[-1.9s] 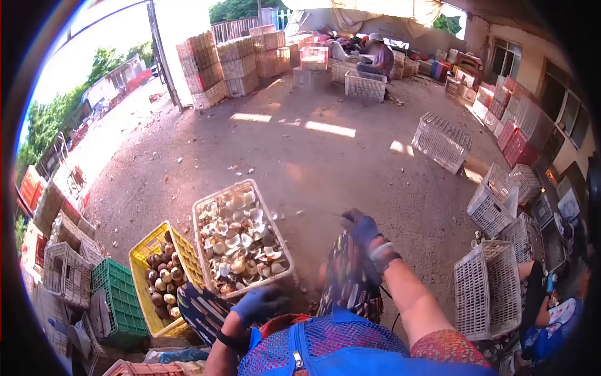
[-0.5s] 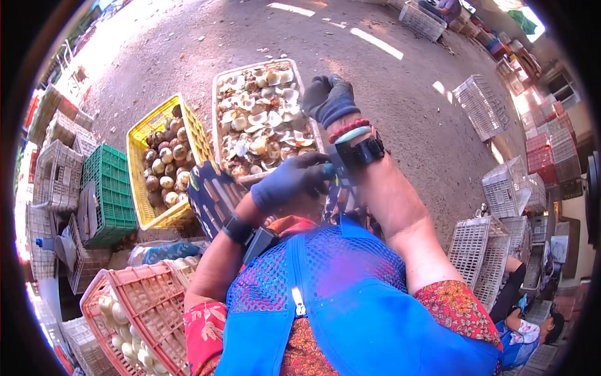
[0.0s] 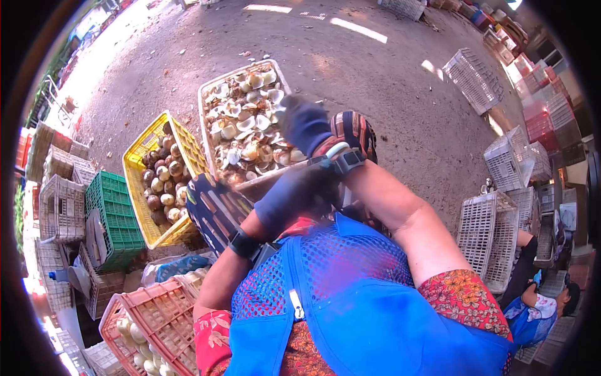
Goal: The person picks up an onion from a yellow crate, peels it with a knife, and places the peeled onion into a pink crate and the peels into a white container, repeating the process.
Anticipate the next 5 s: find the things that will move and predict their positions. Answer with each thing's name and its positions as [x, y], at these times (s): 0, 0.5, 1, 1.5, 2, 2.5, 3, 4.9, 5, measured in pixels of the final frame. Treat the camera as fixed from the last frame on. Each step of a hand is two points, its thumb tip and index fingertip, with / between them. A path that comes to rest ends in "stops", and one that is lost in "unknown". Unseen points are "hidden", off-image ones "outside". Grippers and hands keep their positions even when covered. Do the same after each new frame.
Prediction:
left hand: [331, 181]/[338, 187] [337, 192]/[346, 184] [223, 191]/[235, 189] [226, 180]/[231, 176] [231, 181]/[234, 180] [232, 176]/[239, 178] [232, 178]/[233, 182] [108, 265]/[102, 269] [112, 298]/[100, 314]
right hand: [282, 110]/[285, 107] [270, 123]/[273, 125] [351, 100]/[341, 100] [379, 109]/[369, 105] [383, 111]/[371, 107] unknown

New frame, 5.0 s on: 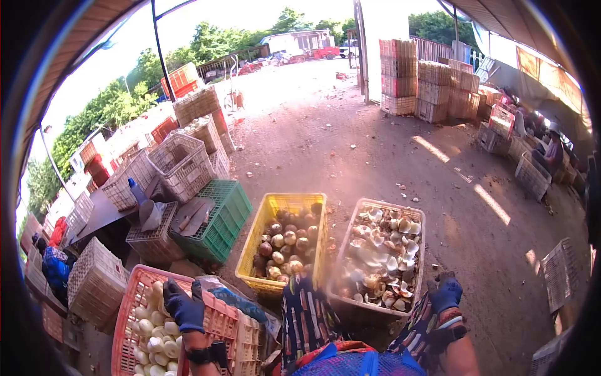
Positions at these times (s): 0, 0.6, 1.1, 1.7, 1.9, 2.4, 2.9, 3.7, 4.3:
left hand: [196, 281]/[172, 275] [202, 286]/[186, 288] [203, 285]/[195, 293] [204, 287]/[195, 292] [205, 288]/[195, 292] [207, 287]/[195, 291] [211, 295]/[195, 289] stops
right hand: [429, 284]/[438, 281] [428, 283]/[437, 281] [429, 281]/[436, 281] [427, 278]/[434, 280] [406, 275]/[414, 276] [377, 298]/[385, 299] [375, 294]/[382, 298] stops

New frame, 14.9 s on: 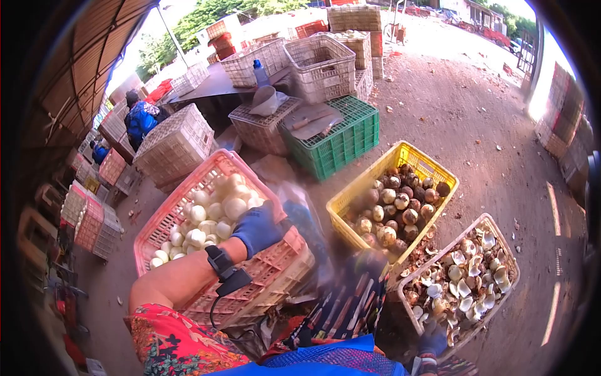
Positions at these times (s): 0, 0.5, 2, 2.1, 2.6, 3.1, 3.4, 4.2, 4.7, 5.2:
curved peeling knife: [330, 127] [330, 127] [330, 127] [330, 127] [330, 125] [341, 126] [367, 165] [457, 300] [375, 361] outside
left hand: [291, 222]/[271, 215] [289, 222]/[273, 209] [289, 220]/[269, 213] [287, 224]/[268, 217] [279, 213]/[266, 211] [281, 222]/[266, 220] [281, 234]/[267, 225] [221, 217]/[215, 216] [210, 217]/[205, 217] [221, 213]/[215, 216]
right hand: [434, 322]/[431, 328] [432, 321]/[434, 325] [405, 261]/[406, 265] [381, 201]/[382, 209] [317, 137]/[321, 132] [334, 133]/[336, 132] [363, 174]/[360, 171] [441, 316]/[438, 315] outside outside

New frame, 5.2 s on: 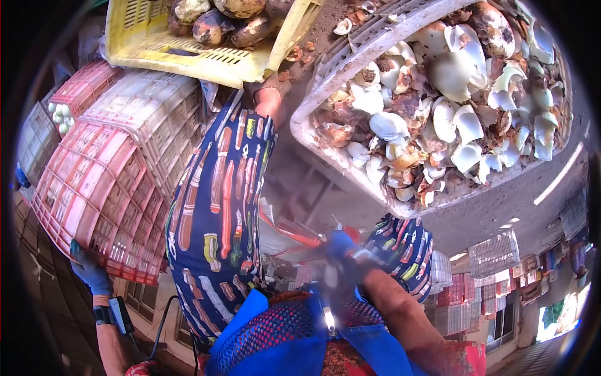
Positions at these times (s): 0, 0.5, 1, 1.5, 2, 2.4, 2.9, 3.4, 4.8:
curved peeling knife: [317, 235] [326, 234] [334, 233] [316, 224] [332, 250] [353, 286] [455, 303] [448, 305] [458, 303]
yellow crate of unpeeled onions: [214, 28] [214, 28] [214, 28] [214, 28] [214, 28] [214, 28] outside outside [206, 7]
left hand: [76, 248]/[79, 239] [75, 246]/[68, 247] [274, 247]/[267, 225] [288, 239]/[284, 222] [266, 201]/[268, 187] [204, 162]/[204, 150] [222, 80]/[232, 56] [225, 74]/[230, 56] [240, 10]/outside
right hand: [318, 251]/[322, 241] [321, 247]/[325, 236] [326, 247]/[328, 235] [310, 237]/[313, 230] [335, 194]/[335, 187] [352, 272]/[369, 261] [447, 288]/[448, 285] [443, 292]/[443, 286] [455, 304]/[458, 285]

